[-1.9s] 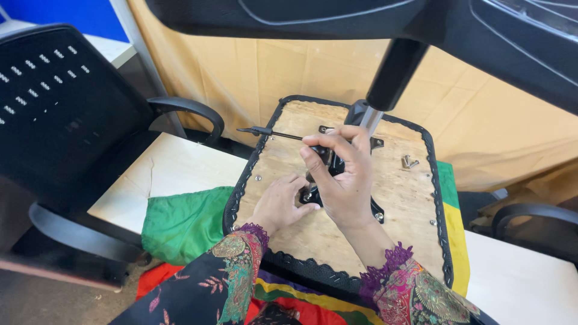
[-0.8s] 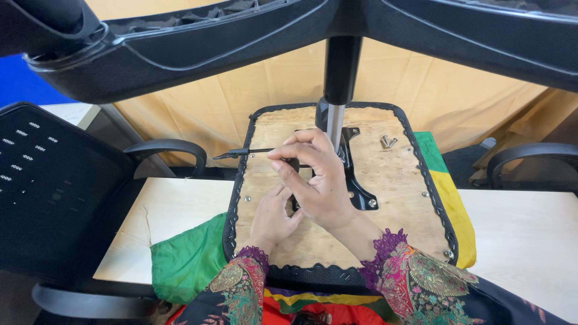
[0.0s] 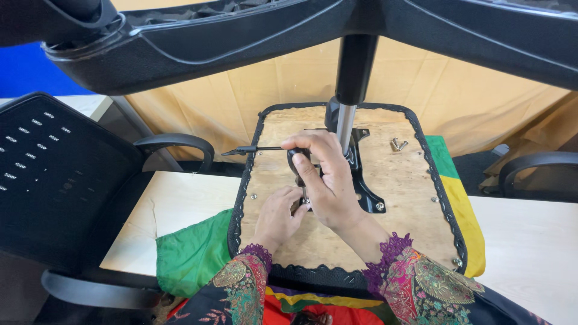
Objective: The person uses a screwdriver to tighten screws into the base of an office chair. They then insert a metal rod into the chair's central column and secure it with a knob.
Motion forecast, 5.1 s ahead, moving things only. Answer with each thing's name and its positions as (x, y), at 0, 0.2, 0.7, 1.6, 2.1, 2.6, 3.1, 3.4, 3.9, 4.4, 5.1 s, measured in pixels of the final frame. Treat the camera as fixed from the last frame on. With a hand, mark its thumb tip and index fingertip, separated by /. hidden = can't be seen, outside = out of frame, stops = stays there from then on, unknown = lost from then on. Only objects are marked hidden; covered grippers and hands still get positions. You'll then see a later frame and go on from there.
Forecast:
right hand: (294, 159)/(288, 148) (286, 163)/(288, 150) (286, 160)/(287, 151) (289, 163)/(288, 151) (283, 166)/(287, 154) (291, 159)/(292, 149) (286, 164)/(287, 152) (306, 157)/(294, 149) (296, 163)/(286, 151) (294, 166)/(286, 157) (301, 163)/(286, 153)

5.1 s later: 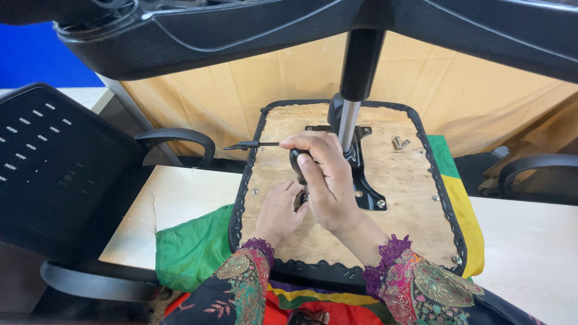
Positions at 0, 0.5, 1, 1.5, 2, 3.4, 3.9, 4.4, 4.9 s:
black-handled screwdriver: (298, 166) (298, 168) (302, 175) (323, 167) (435, 139) (382, 171) stops
left hand: (309, 205)/(304, 191) (306, 205)/(305, 179) (306, 205)/(302, 179) (309, 203)/(303, 193) stops
right hand: (302, 157)/(287, 146) (297, 175)/(286, 151) (293, 174)/(292, 158) (320, 165)/(327, 137) (446, 141)/(470, 140) (295, 206)/(300, 200) (303, 201)/(306, 194) (304, 200)/(301, 196) (303, 200)/(308, 196)

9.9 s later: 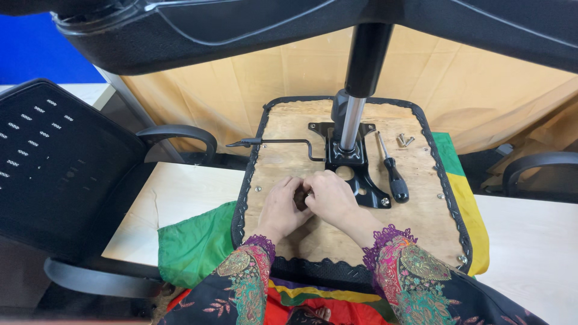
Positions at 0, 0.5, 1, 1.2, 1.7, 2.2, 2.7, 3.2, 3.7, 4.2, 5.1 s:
black-handled screwdriver: (391, 167) (391, 167) (391, 167) (391, 167) (391, 167) (391, 167) (391, 167) (391, 167) (391, 167) (390, 170) (404, 170)
short silver screw: hidden hidden (312, 191) (316, 187) (328, 178) (340, 168) (411, 153) (410, 149) stops
right hand: (311, 195)/(311, 193) (306, 193)/(316, 191) (310, 196)/(312, 187) (308, 192)/(314, 191) (313, 197)/(311, 196) (341, 175)/(342, 171) (419, 159)/(419, 155) (411, 156)/(416, 146) (385, 172)/(398, 160) (384, 185)/(399, 166) (412, 176)/(418, 170)

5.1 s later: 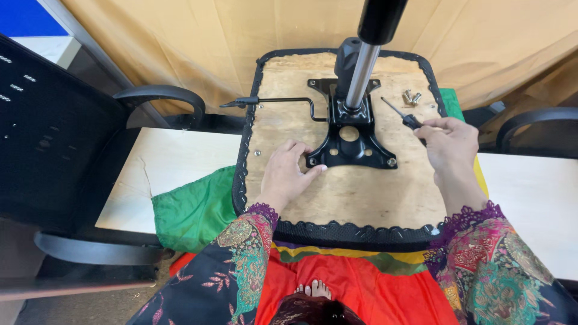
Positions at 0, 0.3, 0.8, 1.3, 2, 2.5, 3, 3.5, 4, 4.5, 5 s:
black-handled screwdriver: (414, 124) (447, 108) (453, 125) (443, 123) (435, 121) (432, 117) (425, 121) (426, 127) (421, 132) (421, 131) (414, 129)
left hand: (323, 169)/(309, 153) (325, 167)/(313, 152) (327, 165)/(314, 149) (327, 164)/(315, 149) (353, 159)/(341, 145) (360, 167)/(352, 145) (348, 168)/(336, 149) stops
right hand: (416, 132)/(423, 124) (460, 104)/(480, 101) (465, 91)/(500, 86) (452, 91)/(487, 86) (437, 103)/(470, 76) (444, 104)/(467, 63) (445, 92)/(458, 67) (463, 86)/(464, 75) (442, 92)/(448, 88) (445, 93)/(445, 85) (447, 88)/(437, 78)

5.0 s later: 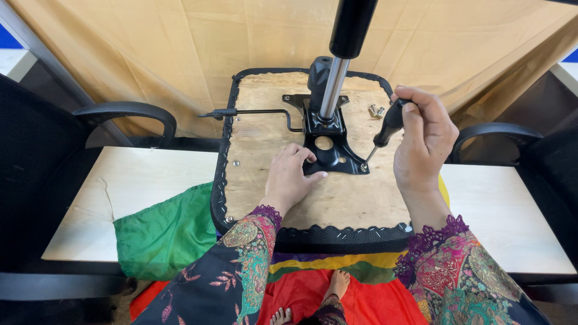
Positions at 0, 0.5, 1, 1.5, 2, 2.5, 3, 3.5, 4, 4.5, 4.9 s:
black-handled screwdriver: (386, 132) (385, 132) (389, 133) (388, 132) (386, 132) (388, 132) (385, 132) (389, 132) (410, 130) (407, 132) (405, 133)
right hand: (407, 102)/(398, 93) (404, 103)/(395, 96) (404, 98)/(402, 90) (395, 100)/(402, 91) (399, 102)/(398, 93) (410, 102)/(404, 95) (418, 107)/(410, 99) (405, 117)/(412, 99) (428, 116)/(448, 95) (422, 113)/(443, 92) (419, 112)/(440, 89)

